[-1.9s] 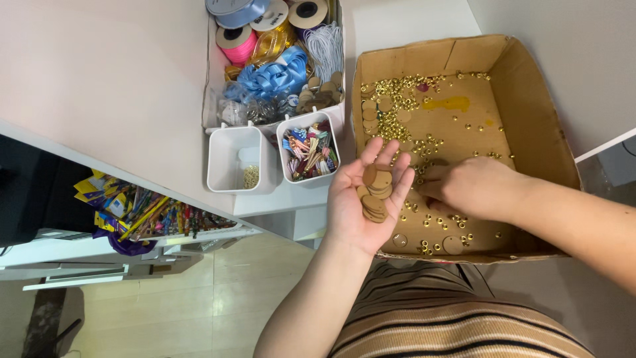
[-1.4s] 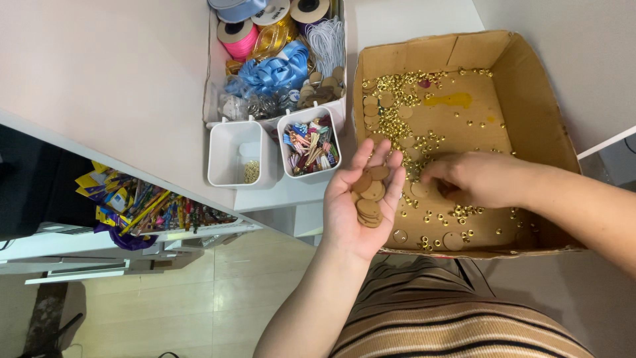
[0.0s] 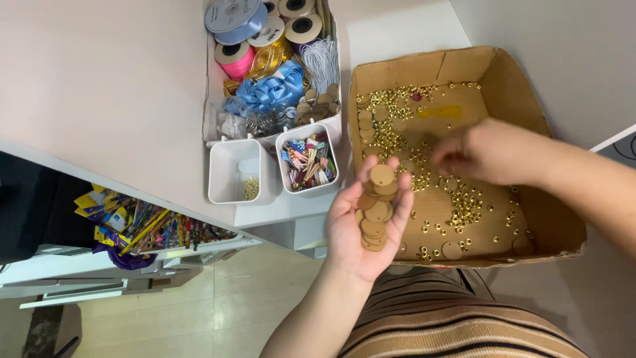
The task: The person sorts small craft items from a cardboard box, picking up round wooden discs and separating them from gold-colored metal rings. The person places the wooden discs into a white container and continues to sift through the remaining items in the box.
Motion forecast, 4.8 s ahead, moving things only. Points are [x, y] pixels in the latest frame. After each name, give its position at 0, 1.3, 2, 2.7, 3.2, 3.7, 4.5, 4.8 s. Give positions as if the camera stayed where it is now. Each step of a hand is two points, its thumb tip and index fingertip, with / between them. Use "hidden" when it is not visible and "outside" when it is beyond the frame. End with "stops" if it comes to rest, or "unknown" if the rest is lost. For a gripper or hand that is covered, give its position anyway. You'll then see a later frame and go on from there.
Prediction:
large handful of wooden discs: [377, 207] [342, 251] [349, 244] [382, 233] [377, 229] [343, 239] [333, 244] [332, 244]
small stack of wooden discs: hidden hidden [420, 142] [394, 205] [390, 206] [355, 221] [344, 226] [345, 227]
left hand: [365, 180]/[375, 161] [324, 228]/[335, 203] [332, 220]/[346, 197] [366, 191]/[383, 174] [361, 190]/[387, 179] [321, 213]/[336, 183] [311, 220]/[328, 190] [311, 219]/[329, 190]
right hand: [444, 170]/[432, 167] [372, 163]/[363, 146] [421, 139]/[412, 141] [397, 201]/[377, 201] [368, 188]/[356, 200] [397, 135]/[400, 119] [372, 135]/[366, 129] [381, 112]/[367, 113]

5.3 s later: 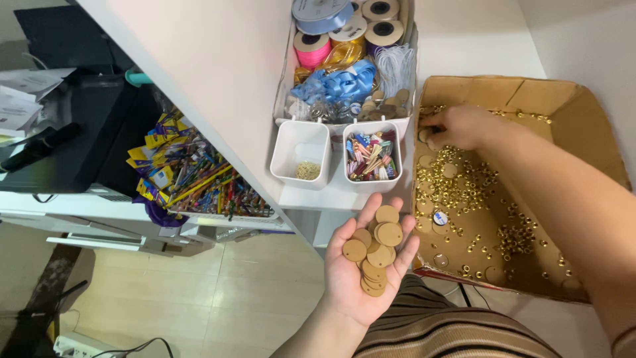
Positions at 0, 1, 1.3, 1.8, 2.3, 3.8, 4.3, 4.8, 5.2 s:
large handful of wooden discs: [375, 250] [382, 250] [378, 251] [385, 251] [392, 251] [362, 79] hidden hidden hidden
small stack of wooden discs: [389, 234] [396, 236] [393, 236] [399, 237] [405, 236] hidden hidden hidden hidden
left hand: [356, 221]/[379, 197] [363, 219]/[389, 199] [360, 221]/[386, 200] [367, 220]/[391, 200] [377, 220]/[399, 199] [353, 52]/[360, 46] [407, 45]/[399, 36] [448, 165]/[457, 170] [435, 221]/[438, 199]
right hand: [432, 144]/[421, 124] [441, 163]/[436, 159] [446, 147]/[441, 152] [436, 165]/[428, 151] [442, 163]/[443, 167] [537, 215]/[523, 206] [520, 199]/[519, 192] [458, 177]/[456, 168] [491, 184]/[484, 184]

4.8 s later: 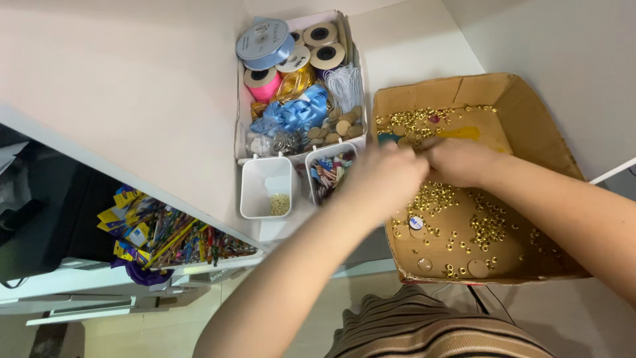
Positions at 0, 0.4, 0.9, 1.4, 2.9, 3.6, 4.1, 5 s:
left hand: [409, 171]/[419, 174] [411, 225]/[411, 202] [404, 196]/[419, 190] [415, 222]/[425, 222] [409, 214]/[414, 218] [410, 211]/[418, 213] [406, 223]/[418, 214] [422, 203]/[432, 206]
right hand: [424, 177]/[421, 169] [455, 179]/[449, 179] [479, 201]/[475, 193] [474, 217]/[483, 205] [453, 216]/[441, 213] [460, 231]/[450, 219] [463, 225]/[473, 212] [480, 239]/[464, 233]

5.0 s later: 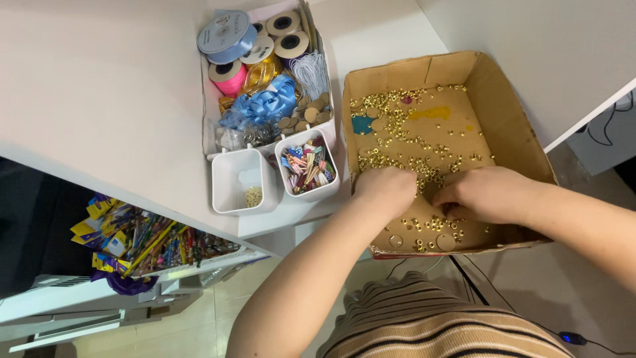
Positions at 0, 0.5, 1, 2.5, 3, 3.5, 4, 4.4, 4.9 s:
round wooden disc: hidden hidden [477, 208] [477, 208] [477, 208] [477, 208] [475, 187] [474, 169] hidden
left hand: [394, 185]/[405, 188] [382, 208]/[397, 204] [405, 184]/[410, 190] [377, 204]/[386, 189] [407, 153]/[402, 176] [404, 154]/[391, 154] [377, 179]/[391, 182] [365, 184]/[381, 186] [398, 191]/[387, 182]
right hand: [453, 215]/[437, 210] [463, 207]/[463, 204] [438, 173]/[433, 156] [435, 167]/[454, 162] [443, 164]/[454, 164] [463, 179]/[455, 174] [489, 220]/[483, 211] [465, 167]/[478, 172] [392, 133]/[387, 131]

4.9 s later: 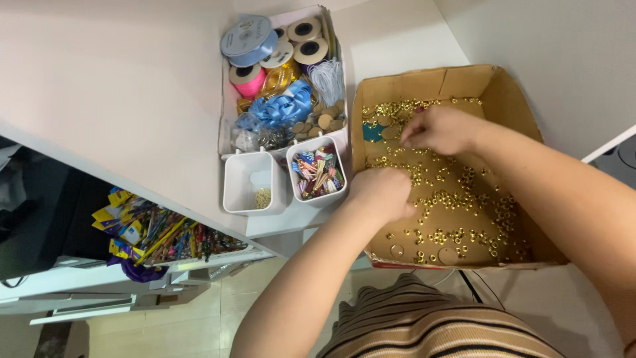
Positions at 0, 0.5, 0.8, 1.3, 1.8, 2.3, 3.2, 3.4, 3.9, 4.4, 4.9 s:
left hand: [408, 203]/[397, 193] [402, 204]/[392, 196] [392, 184]/[390, 187] [386, 183]/[389, 188] [384, 183]/[388, 187] [418, 169]/[422, 159] [351, 206]/[349, 193] [340, 210]/[352, 189] [340, 213]/[356, 194] stops
right hand: [405, 144]/[401, 142] [391, 179]/[387, 178] [398, 191]/[394, 188] [415, 184]/[417, 178] [429, 171]/[427, 159] [440, 163]/[446, 164] [452, 185]/[461, 178] [422, 165]/[432, 156] [423, 173]/[417, 178] [388, 177]/[393, 168] [380, 176]/[386, 174]

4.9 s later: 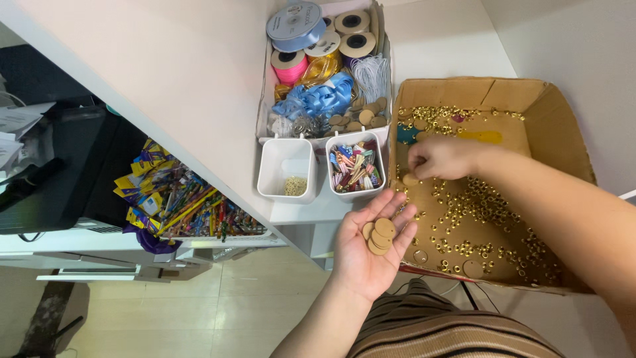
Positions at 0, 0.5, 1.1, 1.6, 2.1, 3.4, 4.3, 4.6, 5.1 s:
left hand: [374, 209]/[393, 191] [374, 209]/[390, 193] [376, 206]/[393, 191] [366, 205]/[389, 187] [367, 205]/[389, 187] [401, 183]/[435, 166] [369, 51]/[370, 87] [435, 78]/[416, 85] [433, 126]/[423, 115]
right hand: [412, 178]/[419, 177] [419, 187]/[406, 177] [431, 208]/[426, 206] [429, 203]/[416, 196] [417, 200]/[415, 194] [389, 225]/[393, 205] [480, 296]/[476, 268] [481, 295]/[475, 268] [494, 295]/[496, 282]

